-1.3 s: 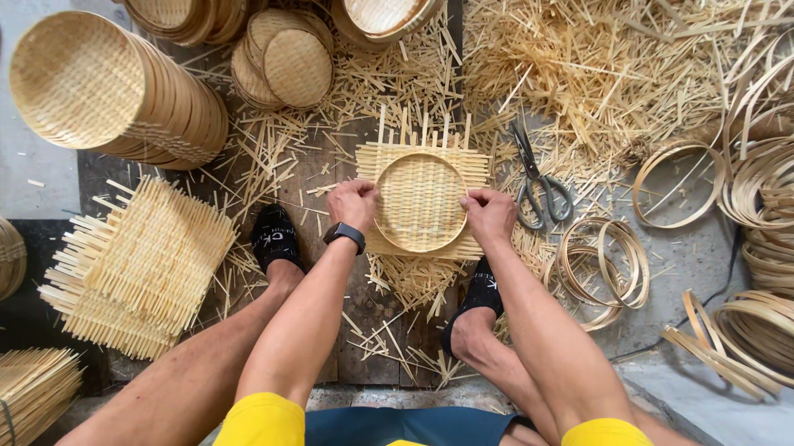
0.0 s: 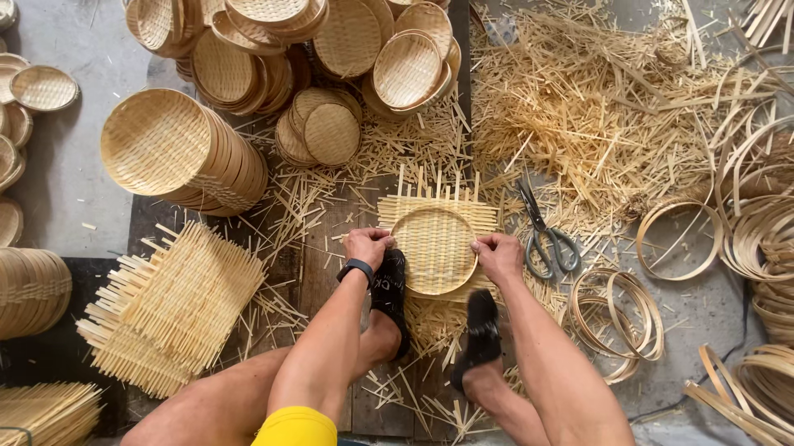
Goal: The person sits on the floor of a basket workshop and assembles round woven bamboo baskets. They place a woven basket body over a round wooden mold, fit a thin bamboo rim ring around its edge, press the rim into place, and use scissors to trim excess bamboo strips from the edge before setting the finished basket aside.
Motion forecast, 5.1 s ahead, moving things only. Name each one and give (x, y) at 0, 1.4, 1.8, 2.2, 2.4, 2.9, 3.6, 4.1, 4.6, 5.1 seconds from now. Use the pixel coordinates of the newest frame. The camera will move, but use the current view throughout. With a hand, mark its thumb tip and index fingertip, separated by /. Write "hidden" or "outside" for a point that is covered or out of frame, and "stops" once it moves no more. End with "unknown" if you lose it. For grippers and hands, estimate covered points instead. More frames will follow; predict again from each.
woven bamboo basket body: (435, 245) (434, 256) (432, 263) (431, 263) (430, 262) (443, 234) (428, 245) (423, 259) (424, 262) (427, 272)
thin bamboo rim ring: (433, 250) (433, 259) (431, 265) (431, 265) (430, 263) (426, 258) (420, 251) (418, 259) (421, 262) (423, 268)
round wooden mold: hidden hidden hidden hidden hidden (425, 244) (421, 250) (420, 257) (423, 260) (427, 269)
large metal scissors: (543, 235) (543, 235) (543, 235) (543, 235) (543, 235) (543, 235) (533, 240) (497, 270) (484, 258) (474, 256)
left hand: (393, 236)/(388, 231) (435, 213)/(434, 214) (438, 210)/(434, 219) (427, 207)/(423, 224) (432, 210)/(425, 227) (424, 274)/(429, 268) (451, 275)/(430, 223) (441, 289)/(412, 236) (441, 295)/(425, 237) (424, 306)/(446, 250)
right hand: (472, 244)/(477, 243) (443, 219)/(440, 211) (445, 217)/(442, 219) (454, 209)/(451, 240) (454, 203)/(450, 234) (605, 247)/(615, 254) (538, 276)/(548, 261) (494, 288)/(518, 269) (491, 267)/(512, 258) (499, 260)/(507, 258)

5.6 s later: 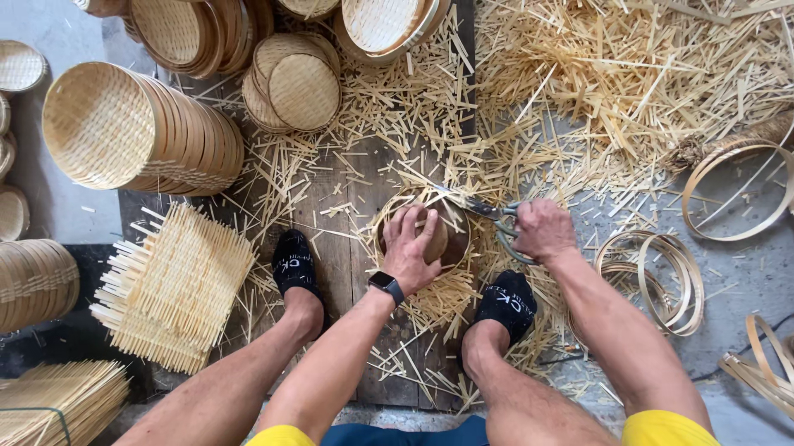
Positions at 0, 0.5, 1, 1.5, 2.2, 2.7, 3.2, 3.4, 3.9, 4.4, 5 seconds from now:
woven bamboo basket body: (423, 233) (426, 234) (420, 230) (423, 231) (423, 229) (426, 233) (429, 234) (425, 234) (431, 243) stops
thin bamboo rim ring: (423, 234) (425, 235) (424, 232) (426, 234) (423, 230) (426, 233) (429, 234) (425, 234) (431, 243) stops
round wooden mold: (426, 235) (428, 236) (425, 232) (427, 236) (425, 230) (427, 233) (430, 235) (426, 236) (431, 243) stops
large metal scissors: (493, 213) (499, 213) (495, 212) (485, 214) (495, 212) (492, 213) (500, 208) (490, 213) (572, 191) stops
left hand: (436, 264)/(436, 211) (417, 266)/(450, 224) (446, 251)/(418, 199) (425, 269)/(450, 218) (451, 254)/(440, 202) (437, 268)/(454, 219) (421, 274)/(456, 234) (416, 274)/(457, 240) (417, 195)/(406, 182) (442, 202)/(433, 197) (399, 233)/(392, 230)
right hand: (516, 219)/(527, 216) (517, 224)/(532, 213) (520, 229)/(533, 211) (516, 230)/(523, 212) (516, 218)/(531, 211) (512, 232)/(532, 209) (520, 225)/(538, 207) (511, 219)/(522, 219) (516, 228)/(528, 217) (471, 239)/(478, 241) (482, 255)/(485, 249)

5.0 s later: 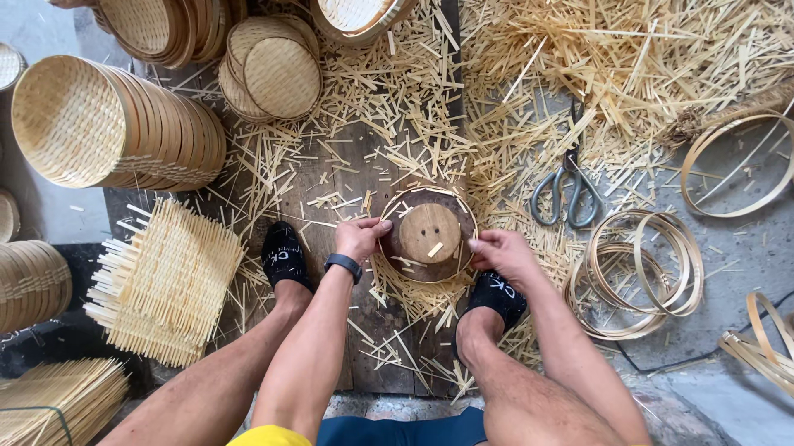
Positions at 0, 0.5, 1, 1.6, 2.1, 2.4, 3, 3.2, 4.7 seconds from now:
woven bamboo basket body: (427, 234) (431, 220) (421, 218) (415, 202) (380, 192) (386, 144) (46, 98) (60, 97) (80, 89)
thin bamboo rim ring: (427, 234) (431, 220) (420, 218) (415, 202) (379, 192) (386, 144) (46, 98) (59, 97) (80, 89)
round wooden mold: (428, 233) (430, 218) (424, 217) (454, 222) (491, 247) (475, 249) (452, 208) (457, 211) (375, 216)
left hand: (391, 220)/(384, 218) (408, 244)/(413, 244) (392, 236)/(395, 231) (384, 184)/(392, 201) (415, 182)/(384, 164) (391, 193)/(401, 177) (114, 148)/(112, 133) (125, 153)/(118, 129) (29, 93)/(36, 82)
right hand: (476, 239)/(480, 234) (463, 248)/(462, 250) (460, 236)/(473, 226) (464, 231)/(452, 224) (526, 252)/(495, 239) (492, 253)/(475, 240) (505, 208)/(475, 208) (498, 211)/(476, 214) (86, 23)/outside

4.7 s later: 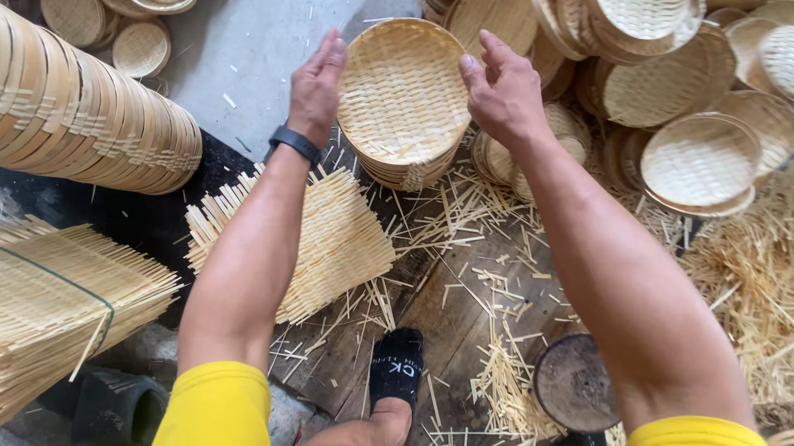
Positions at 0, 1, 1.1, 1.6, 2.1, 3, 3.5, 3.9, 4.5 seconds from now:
woven bamboo basket body: (403, 90) (397, 112) stops
round wooden mold: (578, 383) (578, 383) (578, 383) (561, 341) hidden hidden hidden hidden hidden
woven bamboo basket body: (316, 242) (316, 242) (312, 240) (272, 232) (552, 339) (521, 336) (554, 367) stops
left hand: (339, 46)/(335, 29) (374, 225)/(336, 166) (370, 285)/(331, 216) (284, 231)/(291, 227) (509, 388)/(536, 376) (475, 317)/(463, 291) (486, 279)/(466, 247) (653, 361)/(647, 366) outside/(699, 408)
right hand: (466, 59)/(484, 27) (556, 179)/(547, 168) (601, 284)/(599, 269) (585, 364)/(579, 360) (587, 363)/(577, 354) (560, 367)/(574, 359) outside outside outside/(670, 426)

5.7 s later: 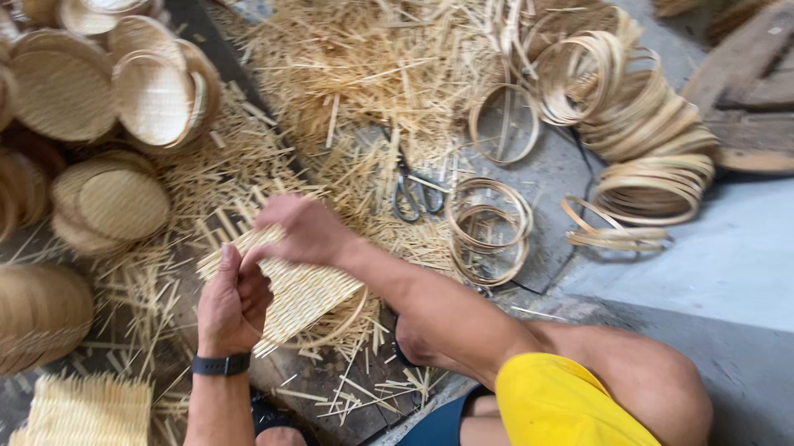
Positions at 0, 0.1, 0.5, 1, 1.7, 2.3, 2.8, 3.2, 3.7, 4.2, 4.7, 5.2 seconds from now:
woven bamboo basket body: (292, 282) (292, 282) (292, 282) (292, 282) (292, 282) (292, 282) (292, 282) (279, 235) (278, 258) (286, 261) (280, 243) (285, 248)
thin bamboo rim ring: (310, 291) (256, 257) (278, 258) (269, 242) (290, 254) (294, 252) (293, 257) (296, 251) (291, 260) (297, 263) (289, 246) (290, 252)
left hand: (221, 246)/(251, 267) (157, 255)/(192, 251) (207, 229)/(212, 255) (212, 255)/(205, 250) (247, 274)/(239, 270) (252, 273)/(245, 272) (254, 275)/(248, 274) (266, 222)/(265, 215) (264, 223)/(264, 221) (278, 230)/(261, 221) (299, 268)/(306, 258) (323, 250)/(265, 230)
right hand: (257, 242)/(266, 233) (294, 182)/(287, 189) (296, 188)/(296, 210) (312, 215)/(316, 205) (323, 224)/(324, 216) (326, 222)/(327, 216) (322, 223)/(324, 217) (291, 307)/(263, 270) (271, 231)/(263, 218) (289, 184)/(283, 196) (419, 190)/(423, 183) (404, 203)/(416, 193)

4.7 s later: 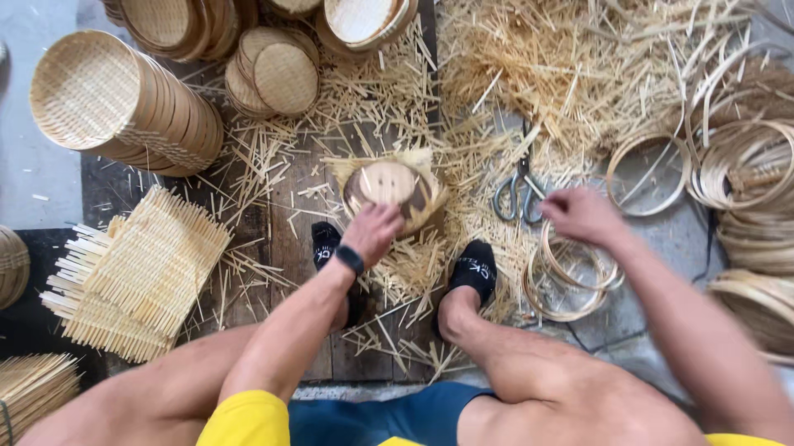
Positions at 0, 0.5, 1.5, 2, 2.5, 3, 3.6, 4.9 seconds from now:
round wooden mold: (390, 193) (388, 203) (398, 209) (399, 214) (394, 211) stops
large metal scissors: (520, 182) (516, 185) (462, 208) (463, 203) (457, 204) (449, 199) (459, 203) (456, 205)
woven bamboo basket body: (391, 192) (390, 203) (400, 210) (399, 216) (394, 211) stops
thin bamboo rim ring: (391, 198) (388, 204) (398, 209) (399, 214) (394, 211) stops
left hand: (389, 222)/(400, 216) (417, 217)/(378, 174) (416, 231)/(390, 182) (407, 243)/(405, 189) (417, 230)/(399, 182) (415, 233)/(390, 180) (410, 241)/(398, 182) (410, 240)/(399, 185)
right hand: (538, 209)/(543, 205) (503, 212)/(519, 209) (481, 210)/(490, 207) (477, 211)/(494, 202) (470, 218)/(487, 203) (466, 209)/(480, 197) (476, 205)/(487, 202) (468, 214)/(486, 207)

